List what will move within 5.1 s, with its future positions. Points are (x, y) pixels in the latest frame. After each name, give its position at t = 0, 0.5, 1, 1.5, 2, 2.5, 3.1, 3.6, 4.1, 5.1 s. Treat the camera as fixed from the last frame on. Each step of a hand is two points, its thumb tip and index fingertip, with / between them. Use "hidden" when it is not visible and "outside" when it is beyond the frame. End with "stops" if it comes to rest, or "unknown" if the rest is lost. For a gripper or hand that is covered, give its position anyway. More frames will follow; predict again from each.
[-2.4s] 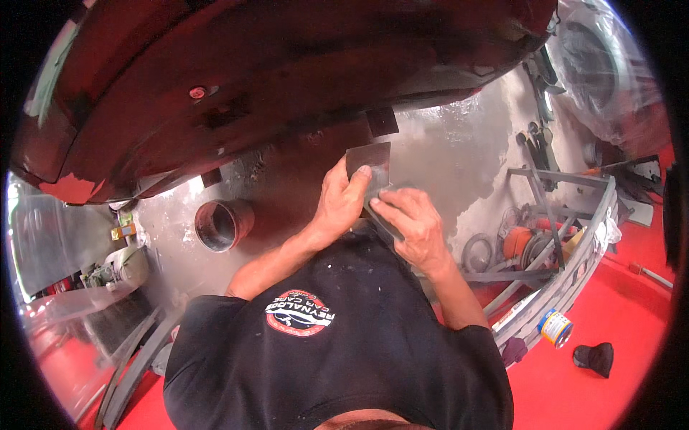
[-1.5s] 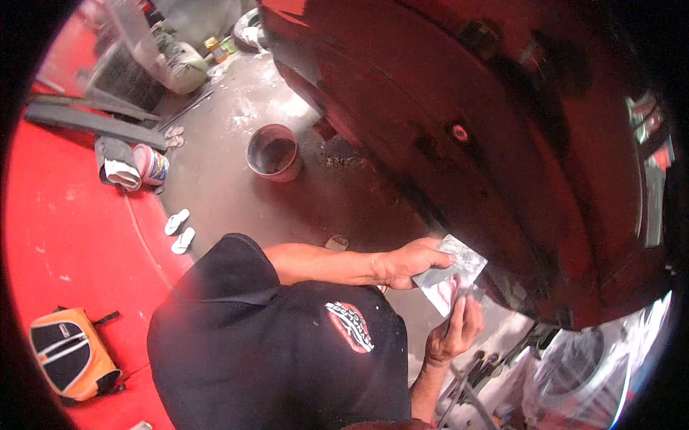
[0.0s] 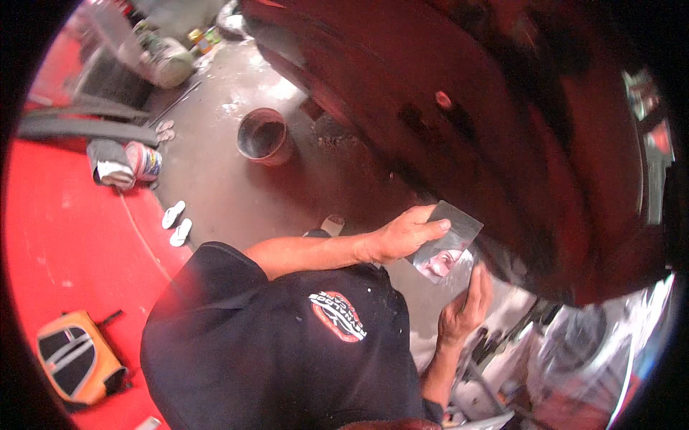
shiny metal putty spreader: (446, 242) (448, 223) (461, 254) (430, 261) (418, 255) (447, 281) (484, 281) (470, 241) (386, 214) (389, 247)
dark metal putty spreader: (474, 273) (437, 289) (468, 318) (460, 301) (421, 302) (461, 311) (471, 341) (431, 330) (468, 339) (533, 279)
left hand: (447, 226)/(461, 223) (449, 219)/(455, 212) (464, 243)/(474, 241) (436, 241)/(451, 244) (413, 248)/(418, 241) (451, 265)/(458, 262) (486, 280)/(496, 271) (474, 234)/(480, 227) (390, 204)/(393, 198) (393, 239)/(393, 233)
right hand: (461, 288)/(467, 264) (425, 304)/(434, 283) (456, 323)/(478, 306) (451, 308)/(454, 289) (424, 312)/(414, 293) (454, 323)/(464, 307) (455, 340)/(475, 330) (425, 331)/(441, 323) (474, 356)/(477, 334) (525, 269)/(541, 272)

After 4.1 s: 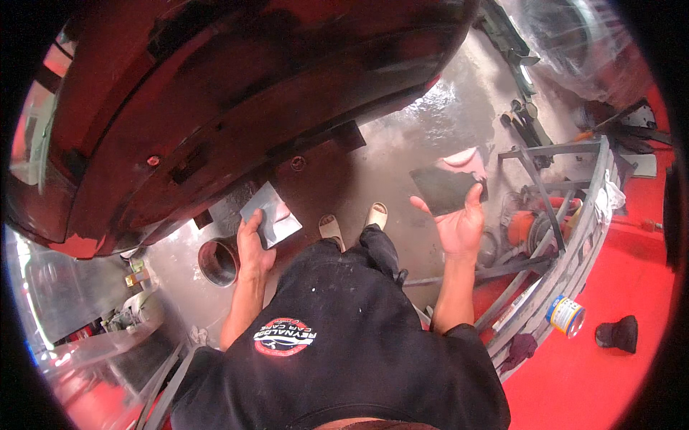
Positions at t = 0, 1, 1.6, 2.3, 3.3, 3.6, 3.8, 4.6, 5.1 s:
shiny metal putty spreader: (270, 215) (320, 214) (321, 214) (322, 214) (324, 212) stops
dark metal putty spreader: (450, 183) (424, 61) (424, 54) (417, 79) (430, 67) (428, 56) (427, 56) (425, 64) (416, 82)
left hand: (258, 210)/(260, 201) (312, 208)/(310, 204) (313, 208)/(310, 203) (314, 208)/(312, 204) (317, 206)/(314, 202) stops
right hand: (477, 186)/(452, 166) (409, 66)/(415, 48) (411, 61)/(410, 44) (408, 86)/(406, 73) (418, 76)/(417, 59) (414, 63)/(415, 46) (414, 63)/(412, 47) (415, 73)/(413, 53) (412, 91)/(407, 76)

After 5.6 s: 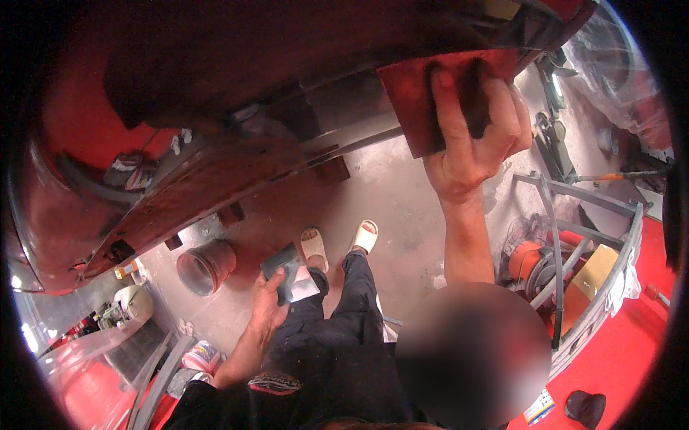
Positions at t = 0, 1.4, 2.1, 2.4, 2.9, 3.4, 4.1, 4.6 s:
shiny metal putty spreader: (291, 274) (292, 273) (324, 233) (318, 241) (297, 246) (308, 261) (310, 263) (314, 264)
dark metal putty spreader: (446, 102) (414, 121) (356, 274) (359, 292) (441, 207) (454, 108) (431, 122) (434, 124)
left hand: (282, 269)/(281, 260) (285, 270)/(283, 259) (311, 244)/(320, 224) (300, 226)/(303, 215) (276, 234)/(286, 222) (291, 251)/(300, 241) (296, 254)/(302, 242) (300, 255)/(308, 243)
right hand: (426, 109)/(427, 78) (416, 126)/(405, 99) (361, 286)/(346, 262) (363, 305)/(341, 293) (422, 216)/(421, 198) (462, 110)/(451, 81) (435, 121)/(421, 107) (436, 126)/(424, 94)

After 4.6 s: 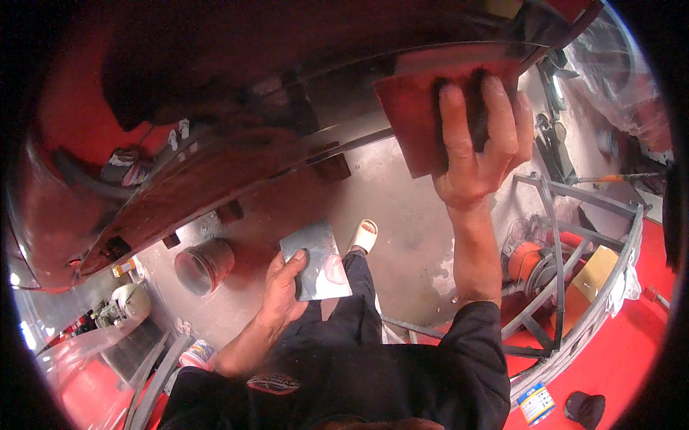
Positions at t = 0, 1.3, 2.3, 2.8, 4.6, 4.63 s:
shiny metal putty spreader: (315, 262) (322, 246) (413, 207) (345, 200) (274, 223) (273, 222)
dark metal putty spreader: (444, 118) (360, 284) (473, 269) (407, 263) (408, 147) (411, 145)
left hand: (302, 253)/(309, 241) (297, 234)/(297, 219) (408, 201)/(405, 184) (339, 180)/(331, 164) (272, 217)/(278, 210) (271, 216)/(277, 209)
right hand: (446, 121)/(434, 88) (364, 297)/(350, 277) (467, 277)/(478, 260) (401, 271)/(403, 255) (393, 155)/(418, 145) (398, 152)/(422, 143)

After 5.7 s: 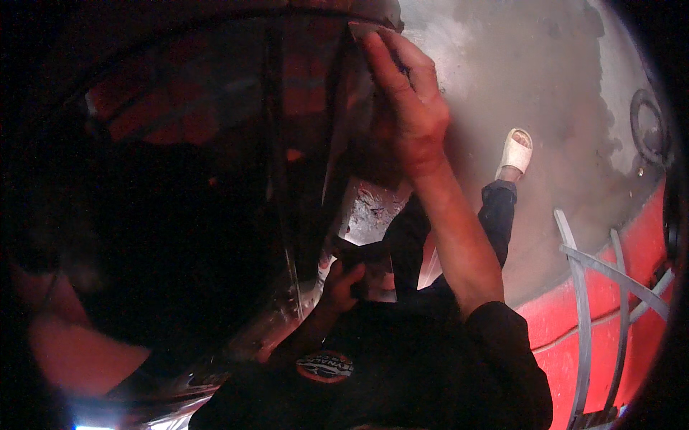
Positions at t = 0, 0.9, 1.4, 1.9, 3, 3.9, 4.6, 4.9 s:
shiny metal putty spreader: (367, 271) (368, 270) (370, 271) (372, 269) (381, 228) (363, 250) (374, 250) (374, 250)
dark metal putty spreader: (375, 54) (399, 61) (368, 121) (412, 68) (475, 188) (420, 103) (409, 92) (403, 83)
left hand: (360, 267)/(366, 249) (361, 267)/(366, 250) (362, 267)/(367, 254) (363, 267)/(366, 247) (356, 228)/(353, 209) (355, 246)/(351, 232) (365, 246)/(367, 235) (366, 249)/(363, 234)
right hand: (365, 87)/(361, 41) (408, 80)/(404, 45) (372, 147)/(365, 114) (413, 83)/(415, 52) (476, 206)/(470, 176) (414, 113)/(417, 91) (403, 97)/(404, 80) (401, 87)/(402, 69)

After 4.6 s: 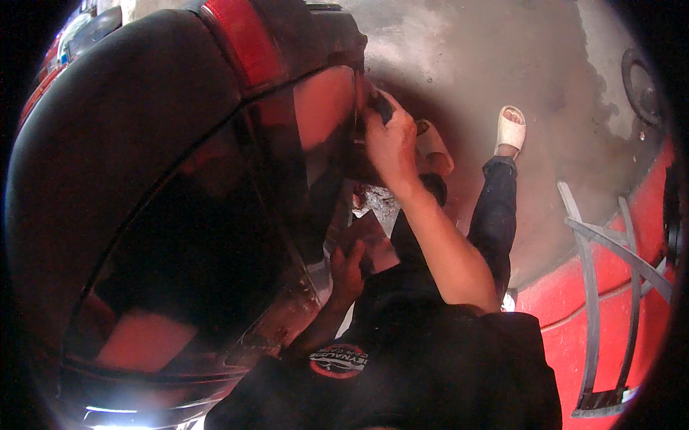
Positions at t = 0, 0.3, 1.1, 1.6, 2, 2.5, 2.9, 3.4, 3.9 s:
dark metal putty spreader: (375, 102) (369, 94) (338, 129) (377, 104) (370, 88) (358, 92) (340, 114) (367, 132) (347, 104)
left hand: (359, 241)/(362, 230) (361, 243)/(359, 229) (378, 258)/(363, 230) (366, 245)/(364, 232) (368, 246)/(368, 234) (369, 244)/(365, 231) (372, 249)/(365, 236) (368, 243)/(367, 228) (369, 244)/(365, 232)
right hand: (369, 109)/(369, 91) (367, 99)/(366, 81) (332, 148)/(332, 101) (376, 117)/(375, 100) (369, 90)/(369, 80) (355, 106)/(352, 79) (336, 126)/(332, 93) (369, 143)/(365, 111) (354, 127)/(343, 93)

